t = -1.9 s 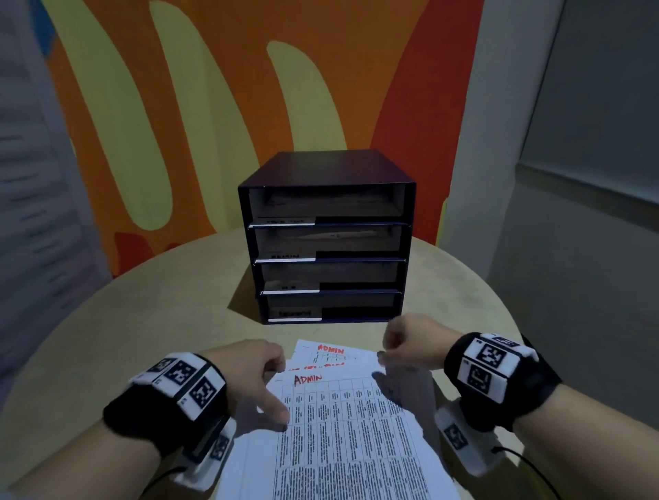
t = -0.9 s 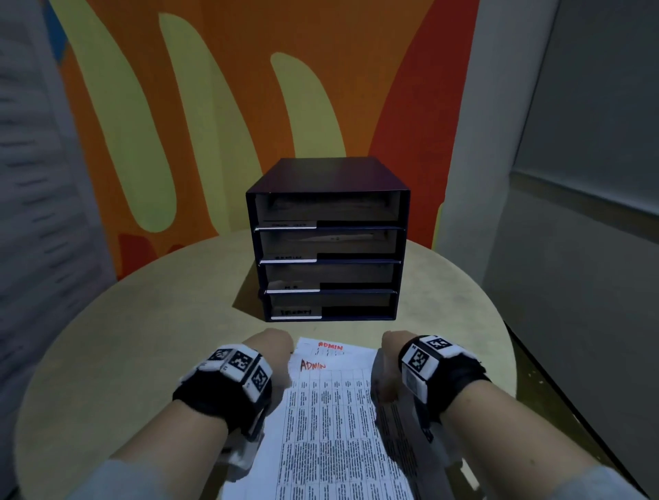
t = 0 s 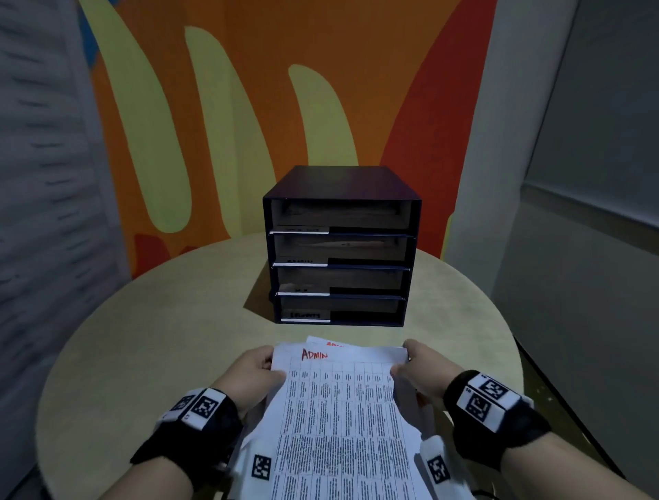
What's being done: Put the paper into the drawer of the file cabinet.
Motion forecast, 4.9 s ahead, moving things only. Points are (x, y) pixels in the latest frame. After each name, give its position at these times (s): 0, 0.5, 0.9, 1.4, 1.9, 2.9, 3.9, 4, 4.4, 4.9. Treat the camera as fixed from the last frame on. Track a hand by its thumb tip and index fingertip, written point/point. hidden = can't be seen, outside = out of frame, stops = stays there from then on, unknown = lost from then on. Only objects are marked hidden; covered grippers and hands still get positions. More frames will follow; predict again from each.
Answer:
printed paper marked ADMIN in thin red letters: (340, 438) (339, 441) (334, 440) (335, 402) (337, 293) (345, 273) (348, 263) (349, 262) (348, 250) hidden
left hand: (278, 379)/(292, 367) (274, 385)/(277, 383) (275, 383)/(273, 385) (269, 340)/(274, 340) (286, 301)/(285, 290) (346, 324)/(338, 281) (326, 291)/(333, 288) (325, 287)/(335, 284) (332, 274)/(346, 254) (357, 279)/(335, 266)
right hand: (393, 364)/(397, 359) (398, 362)/(400, 358) (395, 359)/(395, 351) (389, 361)/(389, 369) (387, 275)/(388, 284) (389, 288)/(395, 272) (374, 292)/(369, 288) (376, 284)/(371, 280) (360, 274)/(360, 260) (355, 256)/(362, 259)

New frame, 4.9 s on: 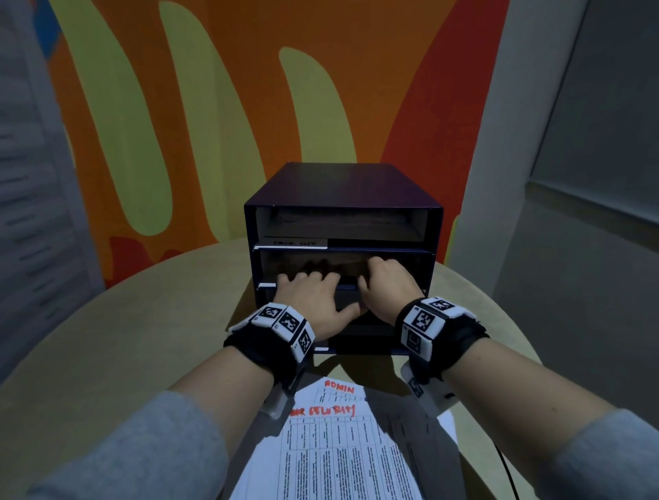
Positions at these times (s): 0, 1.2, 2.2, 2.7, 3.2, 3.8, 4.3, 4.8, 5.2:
printed paper marked SECURITY in red: (340, 469) (340, 469) (340, 469) (340, 469) (336, 479) (347, 434) (337, 448) (339, 446) (335, 440)
left hand: (362, 304)/(335, 285) (319, 273)/(312, 285) (326, 309)/(309, 277) (287, 467)/(280, 413) (284, 447)/(280, 401) (269, 349)/(255, 368) (250, 354)/(253, 377) (250, 353)/(255, 367) (241, 351)/(244, 356)
right hand: (359, 274)/(368, 277) (358, 276)/(369, 287) (372, 317)/(379, 276) (381, 450)/(386, 408) (380, 458)/(385, 396) (406, 346)/(408, 343) (409, 363)/(404, 366) (413, 359)/(415, 367) (400, 380)/(391, 376)

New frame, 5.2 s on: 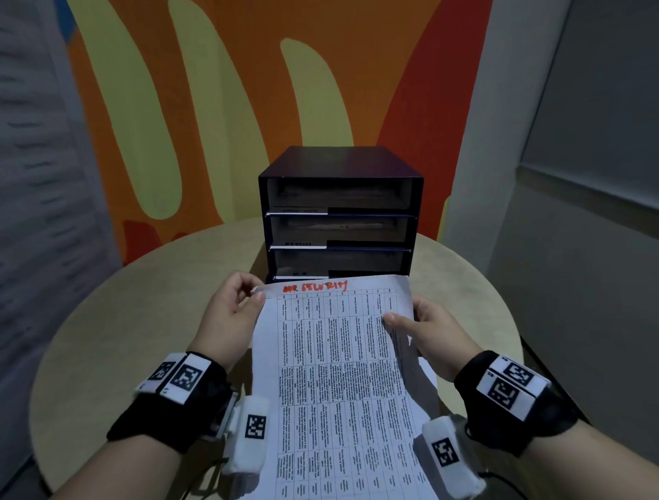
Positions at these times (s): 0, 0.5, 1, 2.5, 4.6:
printed paper marked SECURITY in red: (336, 381) (338, 396) (342, 354) (344, 317) hidden
left hand: (260, 291)/(263, 293) (270, 355)/(266, 330) (279, 362)/(289, 346) (300, 312)/(304, 299) unknown
right hand: (386, 313)/(380, 311) (395, 370)/(397, 361) (380, 329)/(396, 331) (391, 325)/(392, 314) (345, 300)/(359, 308)

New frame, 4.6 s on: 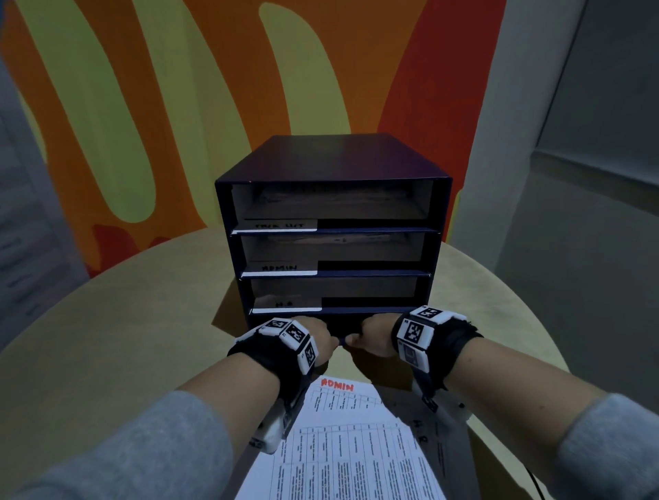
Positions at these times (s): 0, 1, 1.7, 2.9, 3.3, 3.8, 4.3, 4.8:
printed paper marked H.R. in black: (350, 469) (350, 469) (350, 469) (340, 463) (341, 418) (343, 390) (340, 390) (344, 423)
right hand: (344, 335)/(362, 341) (388, 351)/(392, 340) (430, 384)/(427, 384) (421, 399)/(436, 401) (445, 346)/(442, 349) (455, 327)/(430, 308) (426, 385)/(402, 366) (427, 411)/(409, 405)

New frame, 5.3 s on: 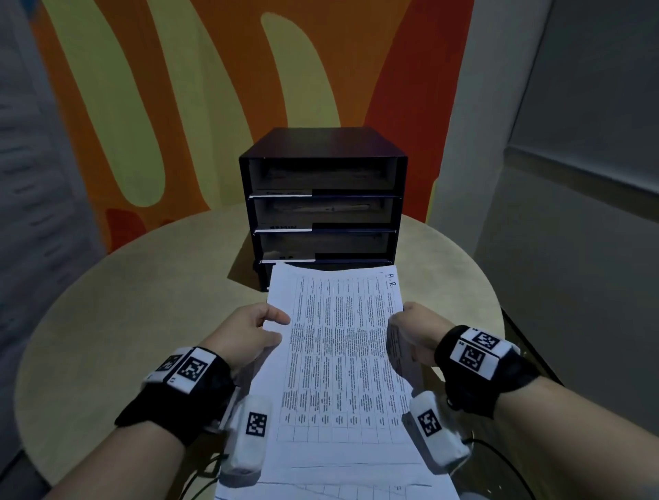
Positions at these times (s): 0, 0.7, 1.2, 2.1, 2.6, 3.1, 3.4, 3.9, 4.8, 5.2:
printed paper marked H.R. in black: (335, 348) (326, 276) (336, 263) (333, 248) hidden hidden hidden hidden hidden hidden
left hand: (275, 335)/(284, 325) (267, 283)/(280, 268) (322, 282)/(311, 272) (306, 260)/(319, 252) (330, 253)/(312, 270) (322, 254)/(310, 263) (320, 254)/(307, 266) (313, 257)/(312, 255) (279, 339)/(270, 311) (271, 350)/(270, 331)
right hand: (395, 323)/(387, 327) (377, 265)/(385, 266) (385, 284)/(386, 274) (350, 262)/(339, 256) (345, 248)/(348, 258) (354, 253)/(359, 263) (350, 254)/(353, 263) (356, 254)/(358, 254) (387, 316)/(401, 309) (400, 341)/(401, 326)

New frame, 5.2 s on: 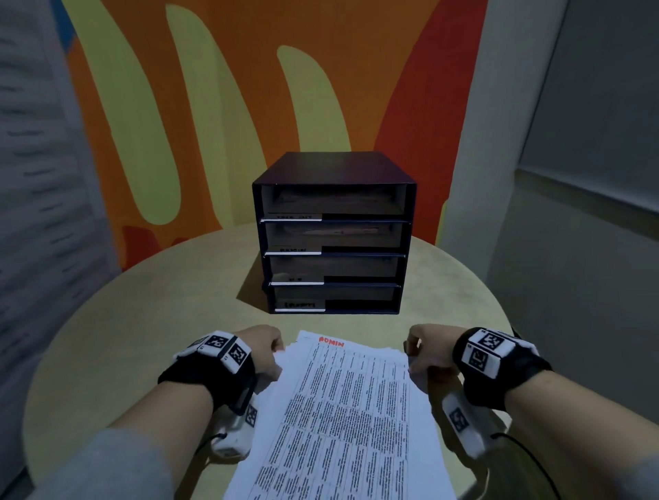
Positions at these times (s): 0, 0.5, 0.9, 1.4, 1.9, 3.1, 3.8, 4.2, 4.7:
printed paper marked ADMIN in bold red letters: (345, 421) (338, 413) (343, 406) (343, 388) (343, 396) (341, 358) (333, 284) (341, 270) (337, 261)
left hand: (278, 375)/(276, 355) (271, 369)/(274, 343) (280, 348)/(277, 338) (289, 322)/(301, 317) (286, 355)/(298, 338) (293, 335)/(301, 330) (277, 293)/(279, 278) (353, 328)/(328, 267) (303, 295)/(327, 258)
right hand: (409, 370)/(411, 354) (405, 366)/(417, 361) (420, 349)/(422, 348) (395, 318)/(397, 317) (391, 347)/(382, 345) (393, 329)/(379, 324) (390, 308)/(390, 302) (390, 296)/(387, 291) (370, 279)/(385, 264)

